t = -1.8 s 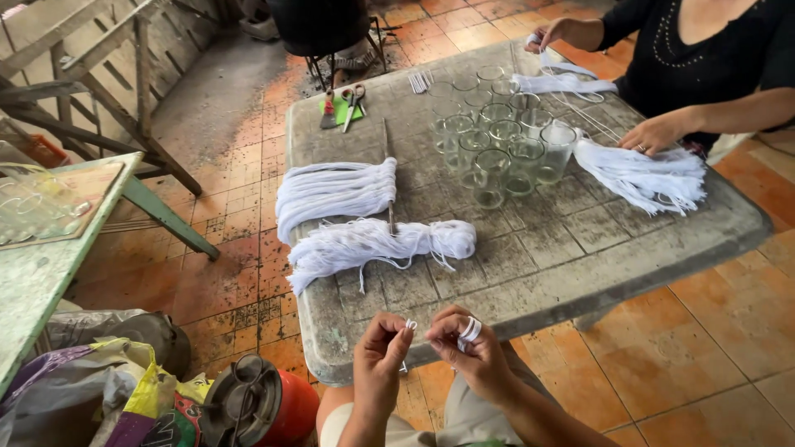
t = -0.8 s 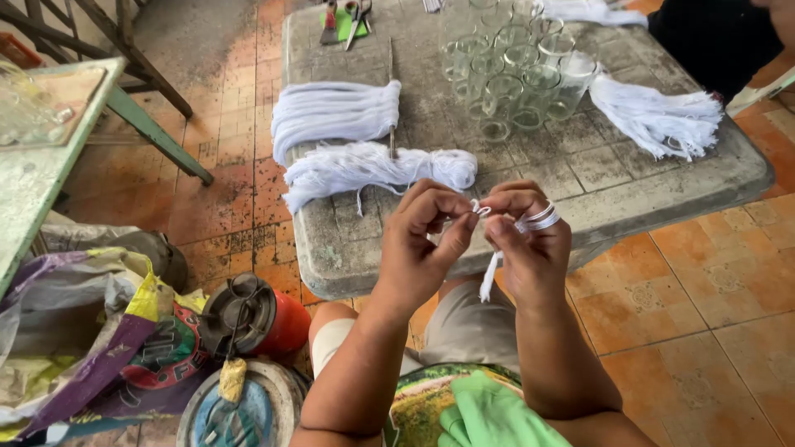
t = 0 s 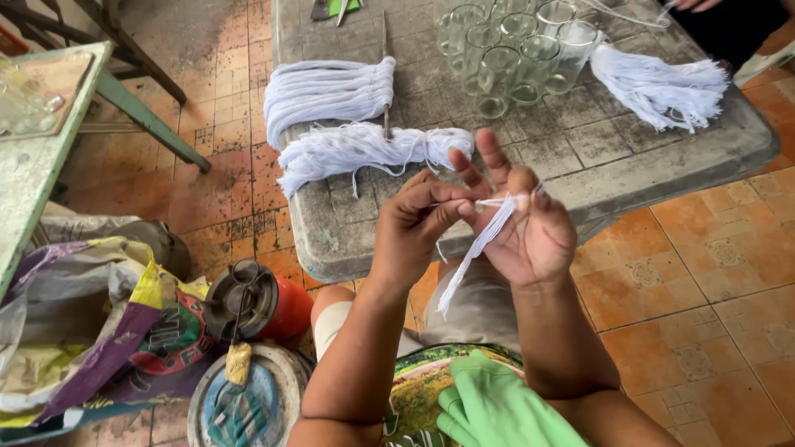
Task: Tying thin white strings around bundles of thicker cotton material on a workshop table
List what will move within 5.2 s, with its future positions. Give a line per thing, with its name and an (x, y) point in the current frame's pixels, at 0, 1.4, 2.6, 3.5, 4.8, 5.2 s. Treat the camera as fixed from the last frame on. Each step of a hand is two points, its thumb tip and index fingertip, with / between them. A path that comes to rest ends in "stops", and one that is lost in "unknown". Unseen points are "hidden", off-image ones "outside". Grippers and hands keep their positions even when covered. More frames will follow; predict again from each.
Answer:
thick tied skein of white string: (373, 150) (373, 150) (373, 150) (371, 145) (362, 163) (377, 143)
small bunch of looped white strings: (484, 236) (538, 209) (528, 180) (537, 185) (525, 223) (561, 229)
single thin white string: hidden hidden hidden (457, 158) (478, 194) (518, 172)
left hand: (469, 204)/(469, 198) (508, 240)/(523, 236) (441, 157)/(443, 149) (444, 163)/(442, 141) (415, 205)/(411, 206) (463, 140)/(468, 132)
right hand: (535, 199)/(523, 212) (637, 122)/(591, 101) (471, 146)/(470, 143) (469, 163)/(471, 160) (532, 183)/(533, 191) (579, 185)/(576, 192)

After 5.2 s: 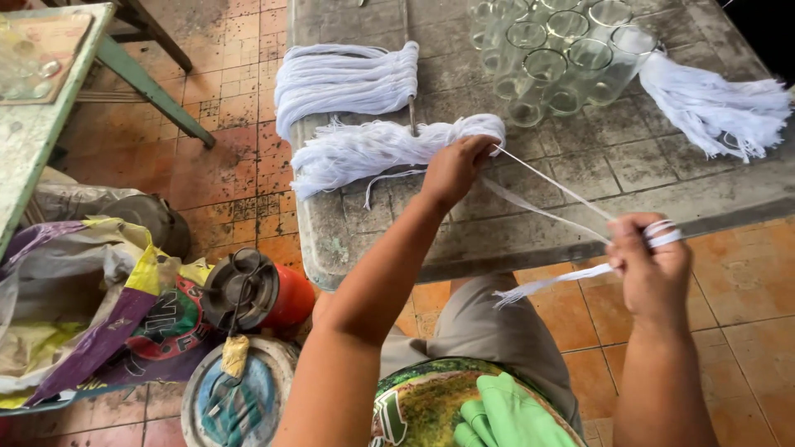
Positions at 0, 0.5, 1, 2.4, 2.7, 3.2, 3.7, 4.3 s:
small bunch of looped white strings: (596, 269) (657, 261) (579, 245) (577, 231) (609, 229) (487, 272) (472, 290) (497, 264)
single thin white string: (553, 199) (556, 202) (451, 217) (464, 216) (487, 216) (402, 252) (405, 255) (383, 258)
left hand: (491, 151)/(496, 143) (460, 169)/(453, 173) (352, 224)/(347, 222) (351, 251)/(339, 238) (354, 248)/(348, 221) (472, 241)/(477, 216) (474, 272)/(472, 264) (449, 253)/(452, 251)
right hand: (623, 223)/(617, 229) (658, 210)/(659, 217) (541, 182)/(542, 188) (576, 172)/(572, 181) (608, 181)/(615, 178) (461, 242)/(464, 235) (467, 258)/(450, 258) (468, 255)/(467, 253)

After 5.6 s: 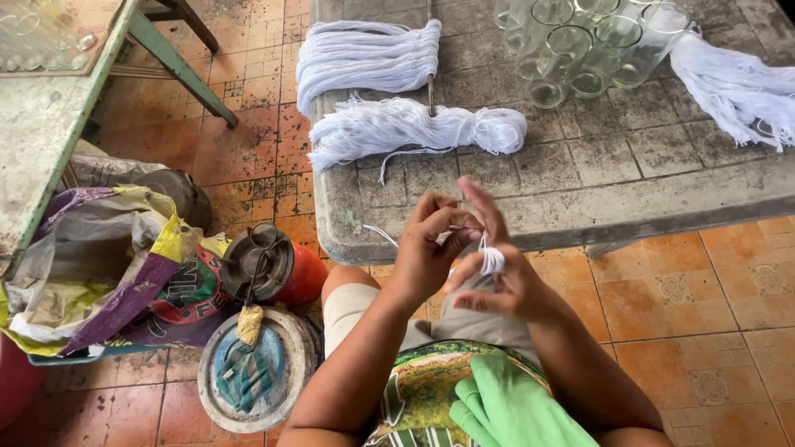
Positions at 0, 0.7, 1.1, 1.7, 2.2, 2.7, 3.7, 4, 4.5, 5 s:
small bunch of looped white strings: (489, 261) (577, 182) (508, 134) (538, 132) (457, 288) (521, 283) (575, 210) (574, 213) (573, 214) (572, 221)
single thin white string: hidden hidden hidden (269, 217) (441, 269) (463, 263) (461, 177) (460, 178) (465, 178) (463, 186)
left hand: (474, 229)/(477, 225) (486, 130)/(481, 127) (485, 141)/(479, 131) (154, 196)/(149, 192) (440, 264)/(441, 257) (442, 272)/(446, 271) (334, 187)/(336, 183) (338, 188)/(337, 185) (353, 215)/(348, 220) (351, 208)/(344, 213)
right hand: (449, 304)/(450, 288) (534, 130)/(548, 96) (488, 140)/(486, 117) (513, 134)/(520, 94) (447, 275)/(448, 270) (497, 255)/(492, 259) (571, 145)/(574, 149) stops

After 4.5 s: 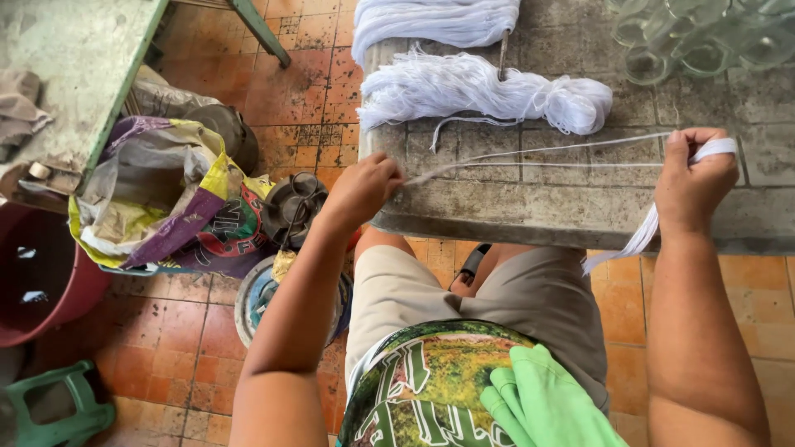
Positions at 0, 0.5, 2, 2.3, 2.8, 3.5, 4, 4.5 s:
small bunch of looped white strings: (653, 217) (650, 225) (556, 219) (547, 258) (501, 264) (568, 247) (566, 255) (631, 229)
single thin white string: (534, 158) (529, 167) (434, 204) (428, 219) (420, 222) (518, 238) (529, 237) hidden
left hand: (402, 181)/(396, 185) (401, 173)/(393, 178) (529, 197)/(548, 170) (523, 216)/(523, 208) (515, 234)/(518, 230) (509, 242)/(505, 239) (522, 235)/(515, 227) (590, 256)/(600, 230)
right hand: (681, 134)/(680, 142) (673, 138)/(675, 145) (508, 199)/(510, 200) (527, 213)/(530, 212) (509, 218)/(503, 222) (529, 230)/(531, 224) (601, 230)/(588, 247) (594, 257)/(731, 141)

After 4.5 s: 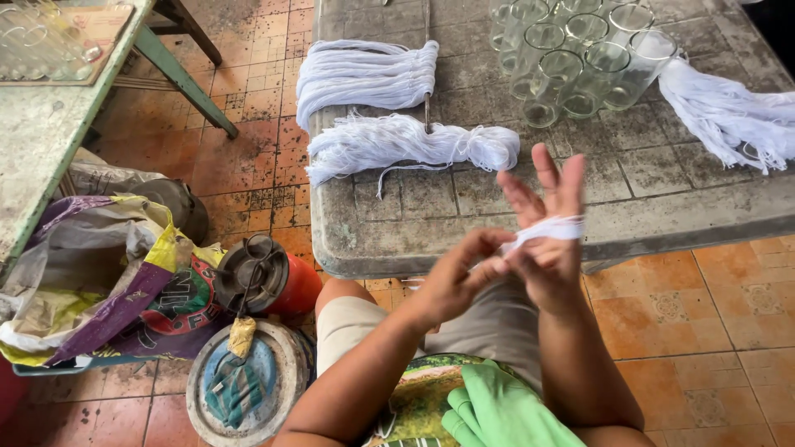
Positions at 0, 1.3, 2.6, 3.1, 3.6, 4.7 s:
small bunch of looped white strings: (534, 233) (539, 224) (448, 268) (545, 240) stops
single thin white string: hidden (259, 160) (398, 273) (450, 202) (438, 197) (442, 193)
left hand: (513, 263)/(517, 241) (126, 171)/(135, 169) (391, 251)/(397, 228) (363, 211)/(362, 206) (341, 207)/(338, 205) (337, 186)/(330, 188)
right hand: (506, 258)/(576, 155) (489, 155)/(489, 144) (416, 275)/(412, 273) (537, 179)/(537, 184) (541, 172)/(540, 178) (529, 180)/(532, 185)

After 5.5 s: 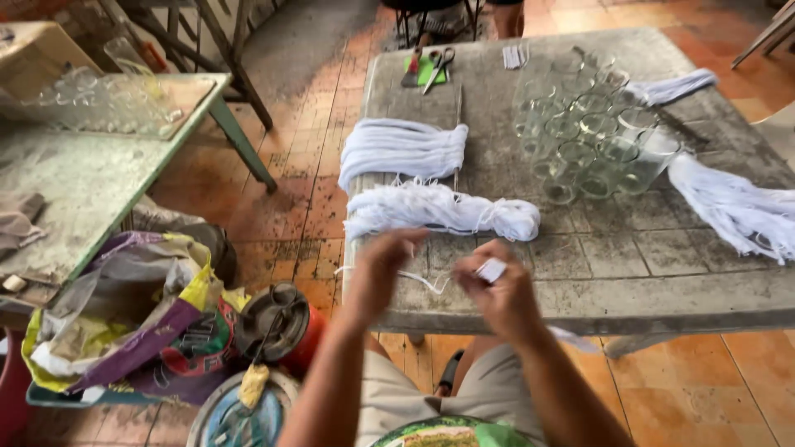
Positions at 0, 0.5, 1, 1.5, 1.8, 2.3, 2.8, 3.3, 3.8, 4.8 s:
small bunch of looped white strings: (503, 283) (490, 321) (456, 345) (455, 328) (481, 313) (488, 329) (505, 329) (472, 355) (518, 324) (557, 293)
single thin white string: (416, 277) (379, 298) (387, 301) (372, 298) (377, 306) (454, 305) (463, 304) (433, 315) hidden hidden
left hand: (410, 245)/(428, 229) (457, 303)/(455, 297) (460, 326)/(461, 320) (433, 289)/(432, 288) (439, 297)/(444, 301) (454, 308)/(449, 310) (458, 307)/(456, 308) (449, 315)/(449, 314) (486, 341)/(500, 334) (434, 281)/(442, 275)
right hand: (454, 273)/(454, 271) (461, 298)/(463, 297) (456, 301)/(459, 316) (446, 296)/(445, 295) (458, 301)/(456, 301) (460, 305)/(465, 304) (482, 307)/(482, 316) (450, 360)/(453, 360) (520, 314)/(554, 246) (498, 258)/(520, 227)

